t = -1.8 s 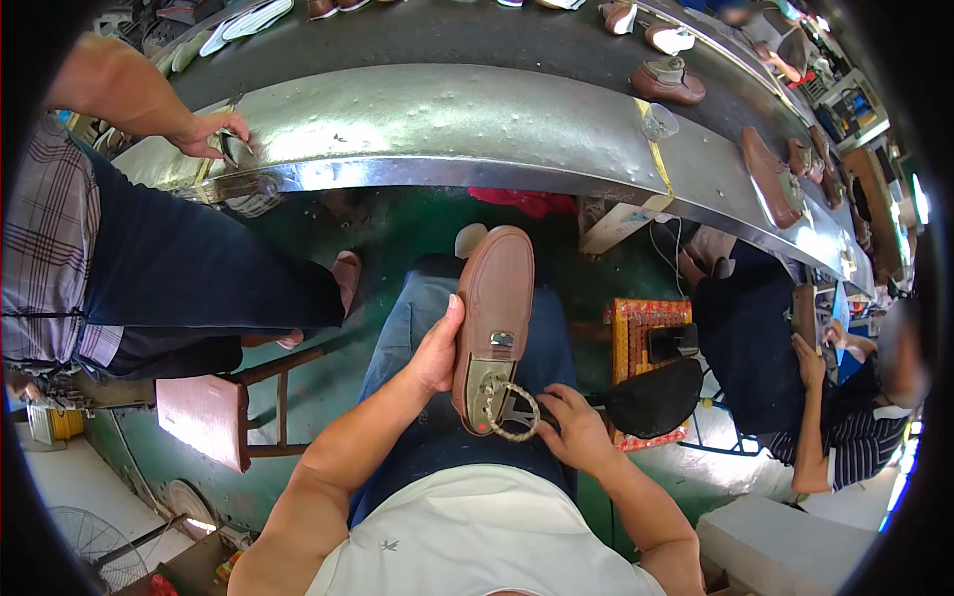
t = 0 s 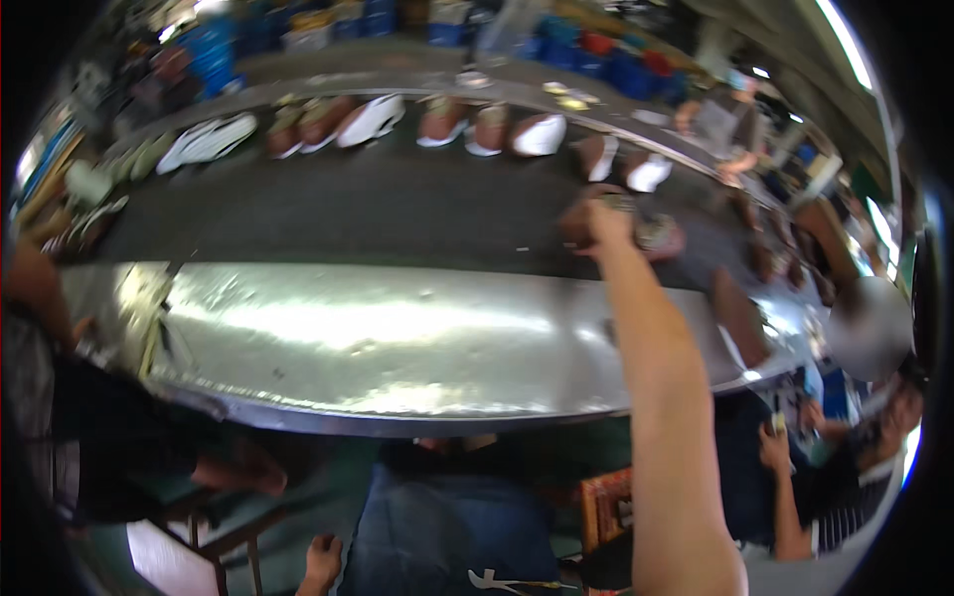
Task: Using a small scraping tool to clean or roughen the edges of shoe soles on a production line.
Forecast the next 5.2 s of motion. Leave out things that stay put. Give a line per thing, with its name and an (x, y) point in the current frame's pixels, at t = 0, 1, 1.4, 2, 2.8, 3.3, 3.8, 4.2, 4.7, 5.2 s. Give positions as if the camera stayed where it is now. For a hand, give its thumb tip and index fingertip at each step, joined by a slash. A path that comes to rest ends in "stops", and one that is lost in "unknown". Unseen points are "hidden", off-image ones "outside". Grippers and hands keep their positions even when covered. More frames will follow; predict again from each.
brown leather shoe with olive laces: (593, 218) (645, 234) stops
metal lasting pliers: (514, 581) (514, 581) (560, 535) (576, 566) outside (598, 554) (563, 287) (530, 162) (513, 116) (578, 224)
brown shoe with white underside: (441, 121) (441, 121) (441, 121) (441, 121) (441, 121) (441, 121) (441, 121) (441, 121) (484, 122) (501, 152)
brown shoe with white underside: (370, 121) (370, 121) (370, 121) (370, 121) (370, 121) (370, 121) (370, 121) (370, 121) (416, 125) (331, 263)
left hand: (344, 534)/(338, 531) (357, 508)/(353, 509) (290, 501)/(275, 483) (288, 532)/(271, 510) (312, 582)/(293, 558) (337, 568)/(316, 543) (372, 400)/(373, 383) (390, 176)/(366, 169) (415, 139)/(391, 139) (310, 280)/(286, 282)
right hand: (607, 196)/(606, 204) outside/(534, 583) (553, 556)/(555, 542) (559, 554)/(565, 535) outside (588, 581)/(581, 564) (556, 320)/(557, 315) (501, 166)/(515, 174) (485, 130)/(516, 131) (580, 188)/(553, 177)

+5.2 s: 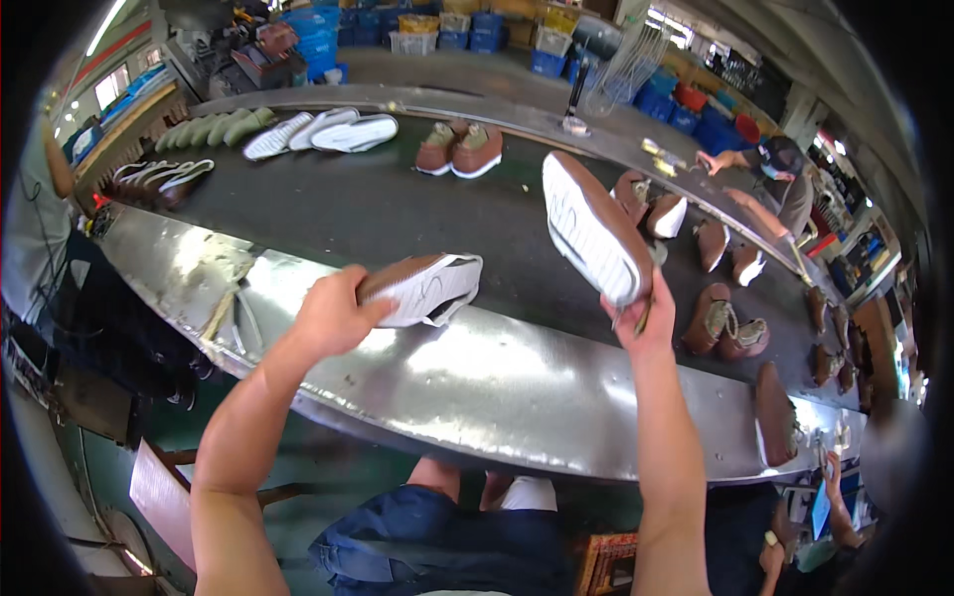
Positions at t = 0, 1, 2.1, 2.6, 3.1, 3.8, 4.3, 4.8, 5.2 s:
metal lasting pliers: (647, 302) (536, 563) outside outside (425, 595) (405, 572) outside outside outside
brown shoe with white underside: (596, 231) (459, 590) outside outside outside outside outside outside outside
brown shoe with white underside: (417, 291) (346, 396) stops
left hand: (395, 302)/(370, 295) outside/(503, 555) outside/(399, 570) (387, 581)/(394, 561) (382, 566)/(387, 543) (377, 562)/(378, 531) outside/(396, 561) outside/(454, 572) outside/(446, 576)
right hand: (656, 270)/(634, 253) (527, 565)/(514, 568) outside outside outside outside/(425, 588) outside outside outside

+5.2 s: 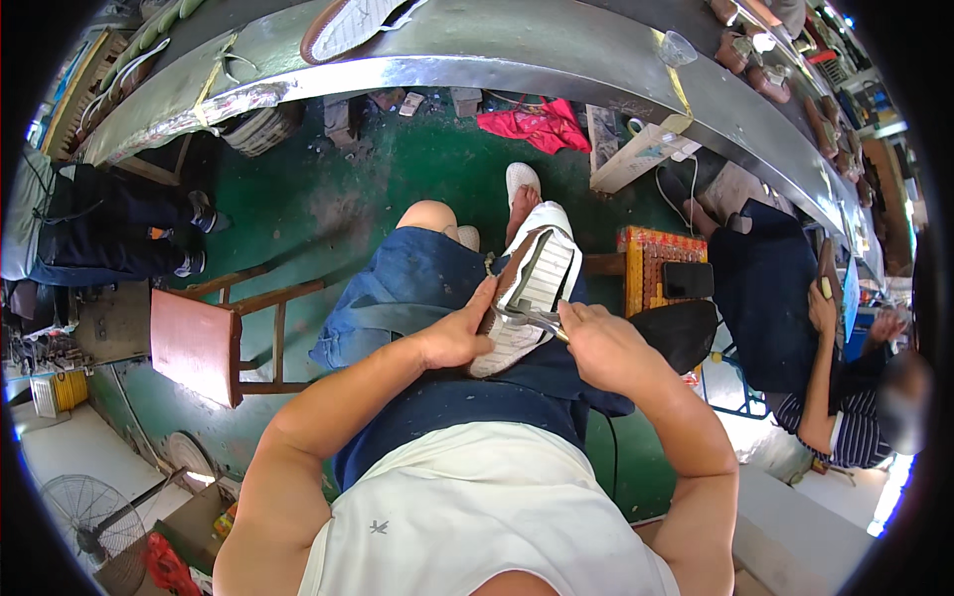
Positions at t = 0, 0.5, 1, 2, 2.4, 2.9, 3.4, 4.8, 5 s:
metal lasting pliers: (543, 322) (521, 327) (551, 302) (555, 286) (531, 315) (530, 320) (601, 327) (526, 310) (544, 293)
brown shoe with white underside: (526, 301) (521, 285) (524, 285) (523, 288) (519, 293) (523, 290) (527, 266) (504, 273) (505, 272)
left hand: (493, 338)/(491, 278) (479, 272)/(484, 269) (501, 293)/(500, 264) (498, 325)/(498, 278) (489, 326)/(477, 278) (489, 347)/(483, 281) (556, 240)/(531, 174) (493, 260)/(496, 237) (503, 262)/(499, 237)
right hand: (572, 345)/(565, 309) (532, 363)/(533, 342) (566, 330)/(570, 294) (564, 316)/(568, 314) (544, 337)/(550, 337) (546, 341)/(547, 338) (579, 358)/(579, 339) (527, 335)/(530, 317) (552, 317)/(552, 294)

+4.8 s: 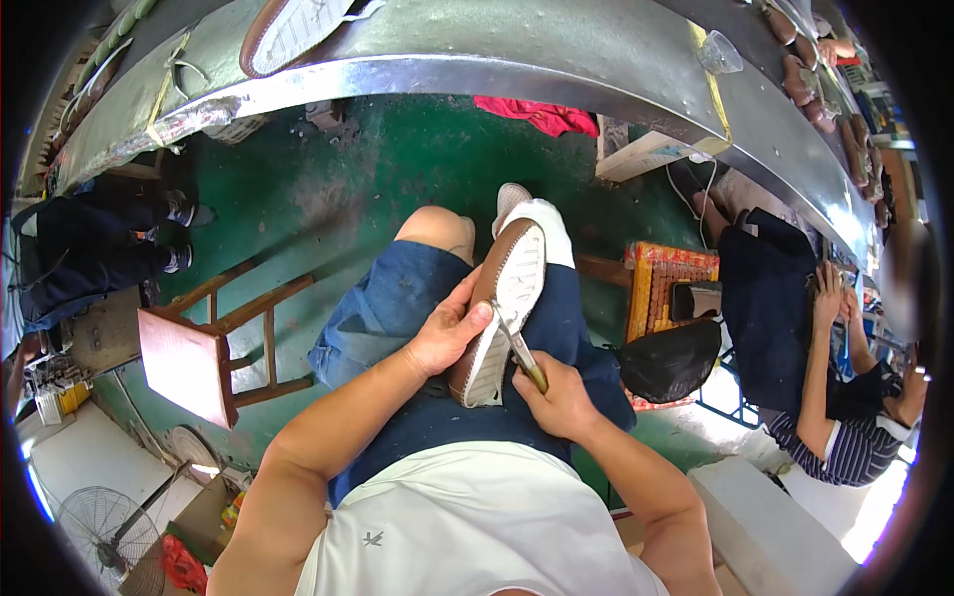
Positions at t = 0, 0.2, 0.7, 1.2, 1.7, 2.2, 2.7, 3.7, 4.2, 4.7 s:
metal lasting pliers: (522, 350) (543, 337) (547, 349) (555, 293) (560, 302) (531, 380) (527, 386) (546, 376) (559, 364) (562, 338)
brown shoe with white underside: (499, 313) (501, 313) (514, 314) (509, 320) (508, 323) (512, 330) (509, 332) (518, 330) (501, 316) outside
left hand: (488, 305)/(491, 265) (499, 308)/(495, 266) (514, 302)/(505, 269) (519, 301)/(508, 279) (521, 308)/(509, 282) (529, 311)/(527, 289) (510, 332)/(506, 292) (493, 380)/(471, 308) (497, 298)/(490, 277) outside
right hand: (522, 380)/(526, 356) (549, 366)/(551, 338) (549, 373)/(531, 380) (566, 321)/(571, 326) (565, 333)/(575, 343) (544, 412)/(555, 375) (535, 417)/(549, 402) (549, 419)/(552, 410) (568, 381)/(548, 386) (576, 348)/(545, 362)

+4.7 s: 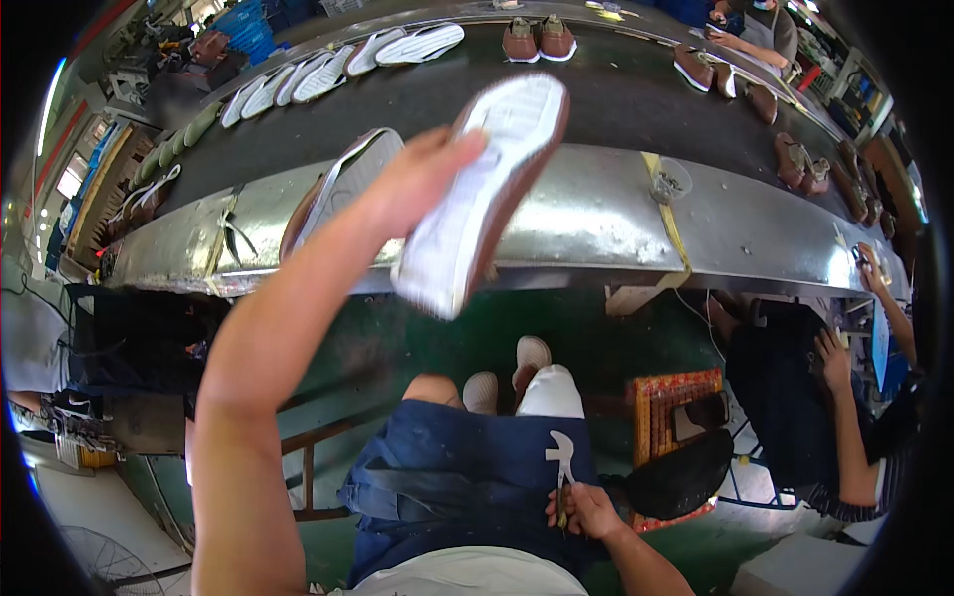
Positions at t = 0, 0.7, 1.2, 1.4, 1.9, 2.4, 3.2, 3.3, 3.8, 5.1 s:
metal lasting pliers: (563, 475) (560, 461) (562, 462) (559, 469) (529, 489) (471, 514) (459, 491) (465, 482) (465, 479) (457, 459)
brown shoe with white underside: (484, 194) (488, 99) (472, 114) stops
brown shoe with white underside: (340, 194) (340, 194) (344, 217) (344, 281) (421, 483) (412, 511) (424, 494) (424, 496) (416, 497) (423, 487)
left hand: (481, 137)/(486, 152) (475, 103)/(458, 100) (397, 163)/(385, 156) (365, 221)/(385, 189) (426, 464)/(421, 410) (413, 473)/(418, 429) (420, 457)/(423, 408) (419, 459)/(423, 408) (410, 459)/(411, 415) (413, 442)/(409, 413)
right hand: (575, 482)/(550, 497) (579, 464)/(548, 488) (574, 465)/(545, 486) (573, 472)/(545, 491) (525, 523)/(522, 509) (469, 549)/(464, 532) (465, 514)/(460, 508) (476, 518)/(475, 506) (472, 510)/(465, 503) (461, 501)/(465, 487)

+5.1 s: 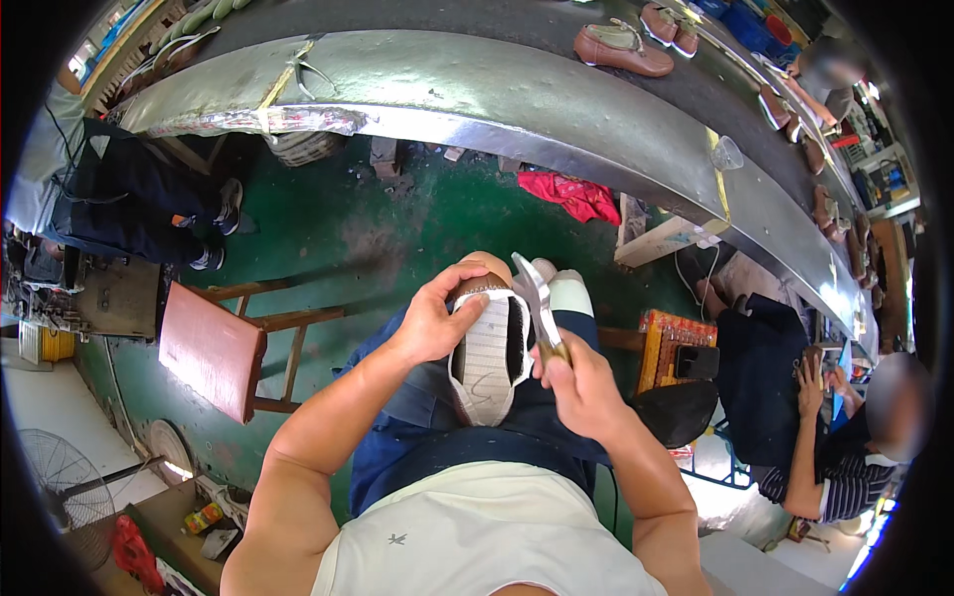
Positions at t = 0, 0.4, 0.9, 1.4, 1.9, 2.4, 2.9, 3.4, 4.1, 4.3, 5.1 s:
metal lasting pliers: (543, 317) (517, 317) (545, 387) (602, 386) (568, 379) (568, 377) (557, 389) (561, 387) (580, 363) (591, 368) (564, 373)
brown shoe with white underside: (487, 350) (478, 347) (520, 350) (553, 358) stops
left hand: (484, 301)/(485, 272) (464, 303)/(460, 265) (486, 364)/(500, 323) (526, 391)/(536, 341) (524, 399)/(534, 340) (524, 400)/(534, 335) (523, 400)/(532, 336) (515, 323)/(533, 335) (540, 354)/(550, 323) (542, 364)/(561, 333) (523, 370)/(516, 339)
right hand: (541, 361)/(538, 351) (523, 349)/(531, 340) (532, 381)/(536, 373) (597, 420)/(600, 412) (606, 402)/(601, 369) (594, 405)/(588, 378) (570, 418)/(571, 407) (568, 416)/(573, 398) (587, 393)/(595, 370) (600, 399)/(601, 390) (572, 394)/(577, 384)

